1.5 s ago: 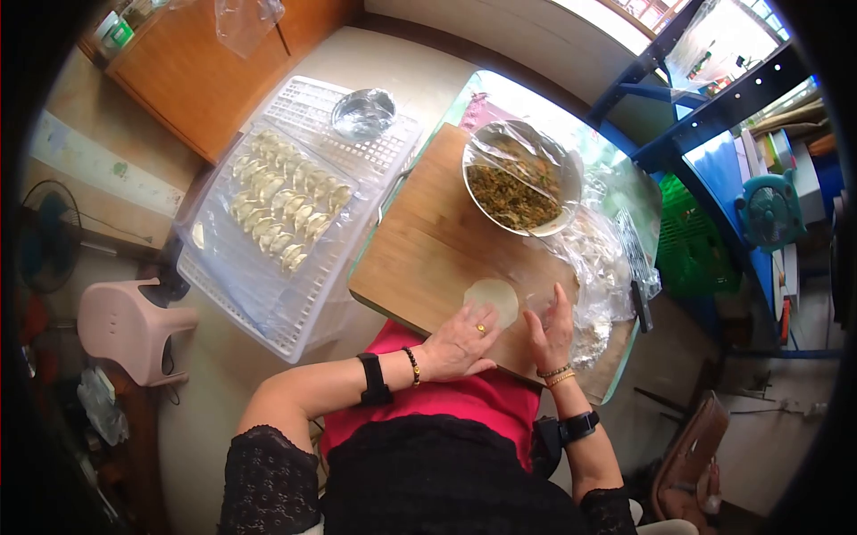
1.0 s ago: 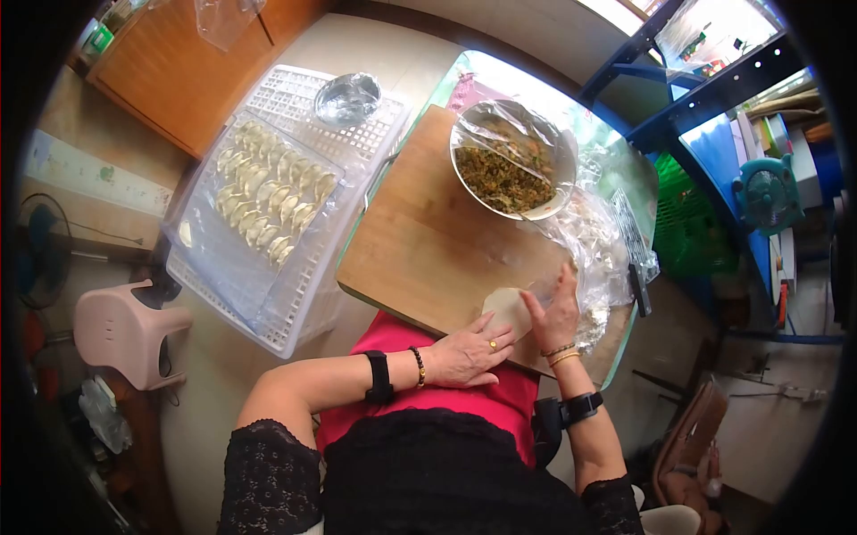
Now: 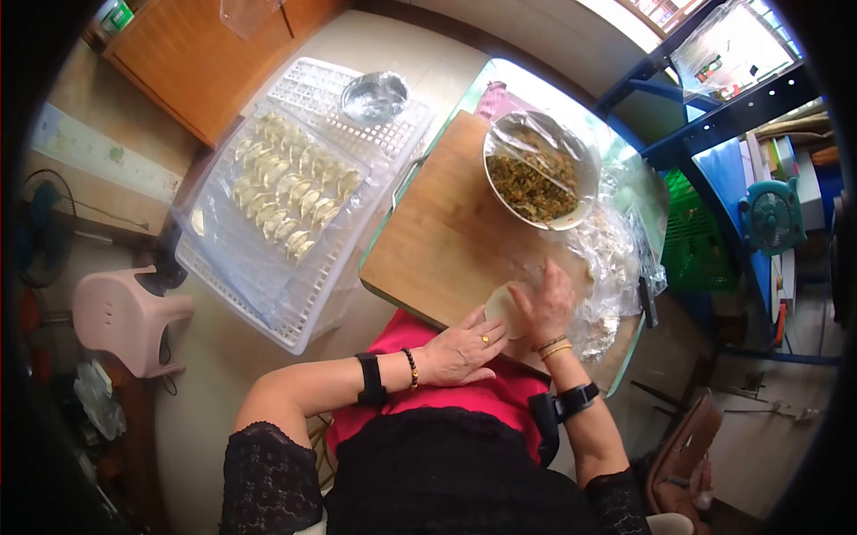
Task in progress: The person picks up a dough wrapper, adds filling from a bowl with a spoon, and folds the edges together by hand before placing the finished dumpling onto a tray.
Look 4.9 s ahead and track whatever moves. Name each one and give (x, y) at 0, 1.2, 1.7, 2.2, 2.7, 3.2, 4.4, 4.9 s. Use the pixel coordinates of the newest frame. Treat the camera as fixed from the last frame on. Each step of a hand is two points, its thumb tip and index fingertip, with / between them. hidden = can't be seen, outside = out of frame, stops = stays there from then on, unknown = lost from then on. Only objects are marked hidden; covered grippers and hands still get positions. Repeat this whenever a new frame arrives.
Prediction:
round dough wrapper: (509, 309) (524, 310) (515, 295) (509, 294) (531, 314) (533, 315) (516, 307) (508, 304)
small clear glass: (536, 280) (550, 285) (540, 317) (531, 307) (564, 303) (567, 298) (539, 302) (536, 286)
left hand: (492, 377)/(503, 341) (504, 373)/(519, 337) (512, 375)/(525, 338) (506, 371)/(515, 335) (511, 364)/(526, 328) (513, 377)/(527, 345) (505, 376)/(515, 340) (496, 372)/(510, 334)
right hand: (517, 289)/(548, 256) (533, 291)/(568, 258) (530, 318)/(556, 283) (520, 304)/(547, 269) (554, 309)/(584, 279) (547, 300)/(586, 273) (527, 304)/(558, 269) (521, 297)/(553, 261)

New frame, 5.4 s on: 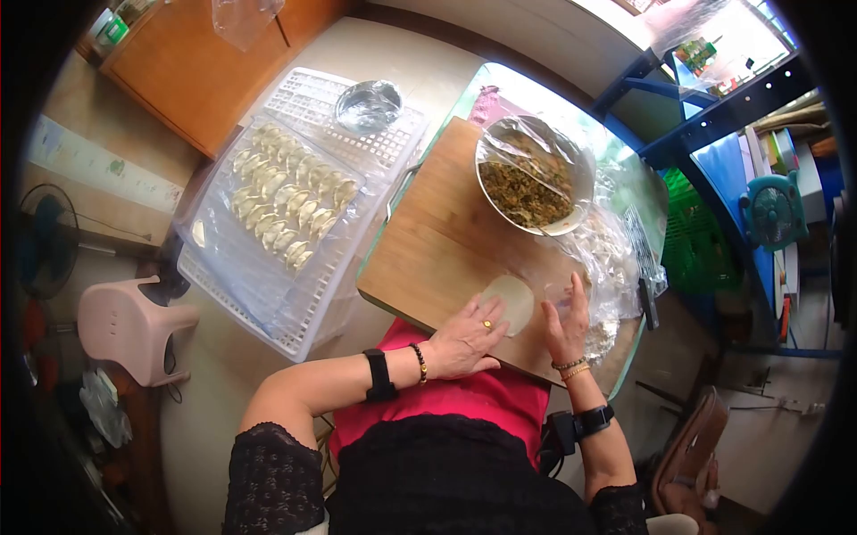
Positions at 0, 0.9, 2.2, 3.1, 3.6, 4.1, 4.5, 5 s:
round dough wrapper: (506, 305) (513, 312) (523, 319) (509, 320) (505, 299) (523, 317) (514, 309) (527, 320)
small clear glass: (558, 298) (527, 304) (547, 305) (541, 297) (561, 284) (565, 294) (535, 297) (545, 320)
left hand: (498, 362)/(506, 320) (495, 388)/(505, 354) (503, 388)/(515, 354) (497, 376)/(505, 339) (500, 344)/(506, 307) (506, 375)/(523, 341) (500, 374)/(513, 337) (509, 374)/(525, 339)
right hand: (546, 304)/(574, 273) (508, 316)/(536, 279) (530, 311)/(562, 280) (529, 304)/(563, 269) (547, 291)/(577, 262) (545, 293)/(583, 270) (516, 302)/(549, 269) (537, 322)/(565, 287)

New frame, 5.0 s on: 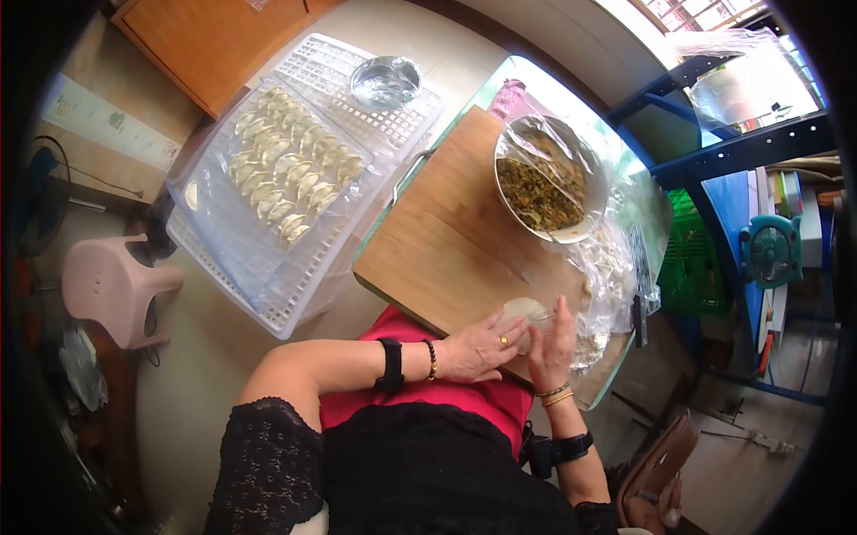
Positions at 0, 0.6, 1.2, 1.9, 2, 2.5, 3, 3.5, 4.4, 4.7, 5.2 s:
round dough wrapper: (524, 324) (508, 313) (520, 314) (512, 312) (510, 312) (497, 295) (523, 307) (519, 302) (511, 299) (521, 321) (505, 315)
small clear glass: (541, 326) (520, 310) (539, 327) (544, 292) (556, 290) (553, 282) (538, 318) (531, 300) (568, 306) (538, 325) (515, 319)
left hand: (499, 376)/(519, 343) (489, 377)/(503, 341) (497, 386)/(519, 350) (489, 381)/(504, 345) (491, 377)/(504, 340) (484, 355)/(492, 314) (499, 380)/(517, 344) (493, 372)/(506, 337) (501, 356)/(511, 318) (496, 382)/(514, 349) (489, 386)/(501, 353)
right hand: (533, 327)/(566, 296) (505, 317)/(535, 284) (527, 337)/(556, 305) (523, 297)/(565, 270) (536, 292)/(576, 267) (535, 284)/(574, 258) (527, 327)/(558, 297) (513, 308)/(547, 275) (552, 303)/(587, 284) (522, 332)/(554, 301) (510, 326)/(532, 291)

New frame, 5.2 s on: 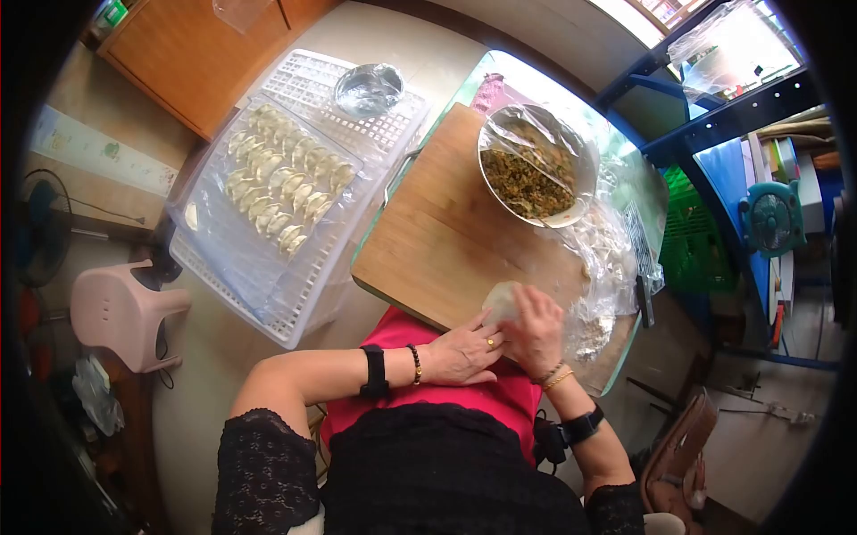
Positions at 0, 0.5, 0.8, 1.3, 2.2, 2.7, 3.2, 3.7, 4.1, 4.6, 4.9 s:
round dough wrapper: (505, 305) (503, 308) (500, 309) (507, 309) (509, 296) (528, 301) (505, 292) (502, 290) (499, 279) (498, 280) (491, 271)
small clear glass: (514, 308) (520, 299) (532, 267) (561, 296) (565, 294) (565, 294) (565, 294) (565, 294) (565, 294) hidden hidden
metal spoon: hidden hidden hidden (550, 233) (550, 233) (550, 233) (533, 218) (566, 209) (556, 204) (540, 212) (554, 208)
left hand: (495, 378)/(504, 344) (492, 370)/(496, 340) (487, 369)/(493, 337) (478, 318)/(481, 300) (473, 277)/(472, 308) (525, 282)/(536, 293) (501, 259)/(521, 270) (498, 261)/(518, 270) (492, 250)/(514, 259) (491, 251)/(513, 261) (481, 242)/(505, 249)
right hand: (511, 316)/(529, 278) (513, 300)/(536, 261) (513, 275)/(543, 242) (557, 302)/(570, 287) (504, 324)/(507, 325) (557, 279)/(572, 287) (547, 228)/(547, 216) (583, 225)/(582, 213) (572, 210)/(573, 213) (559, 225)/(558, 217) (566, 218)/(568, 216)

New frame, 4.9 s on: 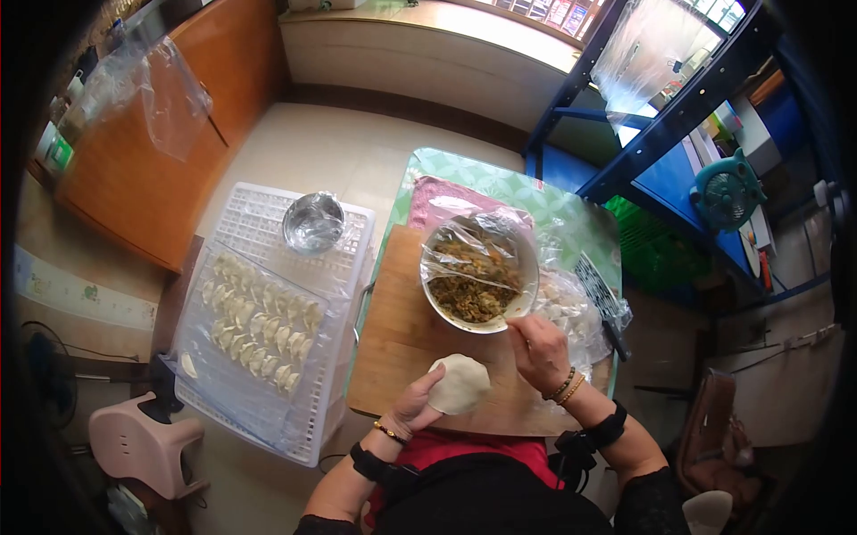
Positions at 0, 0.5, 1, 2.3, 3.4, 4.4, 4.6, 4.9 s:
round dough wrapper: (459, 384) (451, 379) (443, 375) hidden hidden (416, 357) (415, 350) (418, 331)
metal spoon: (501, 316) (496, 317) (481, 323) (491, 321) (490, 318) (480, 313) (483, 309) (494, 310)
right hand: (510, 331)/(512, 328) (513, 325)/(511, 324) (497, 336)/(495, 332) (511, 338)/(509, 333) (510, 332)/(509, 327) (497, 308)/(490, 310) (507, 304)/(497, 307) (528, 309)/(517, 311)

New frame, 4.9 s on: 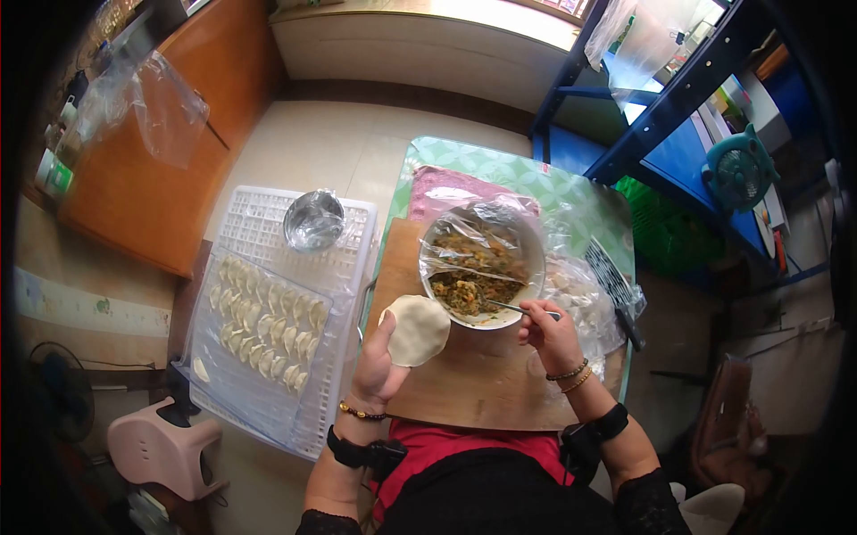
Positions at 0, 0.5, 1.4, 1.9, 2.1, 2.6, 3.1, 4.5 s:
round dough wrapper: (416, 330) (463, 322) (468, 339) (452, 351) (438, 356) (432, 348) (426, 341) (430, 354)
metal spoon: (498, 304) (509, 324) (505, 360) (504, 334) (480, 309) (468, 301) (501, 302) (465, 374)
left hand: (388, 311)/(419, 302) (430, 293)/(467, 287) (430, 309)/(473, 306) (414, 322)/(459, 319) (401, 329)/(445, 326) unknown
right hand: (533, 303)/(521, 305) (539, 344)/(533, 334) (530, 391)/(529, 381) (532, 365)/(531, 354) (505, 334)/(503, 325) (491, 311)/(488, 307) (531, 303)/(519, 306) (493, 403)/(490, 394)

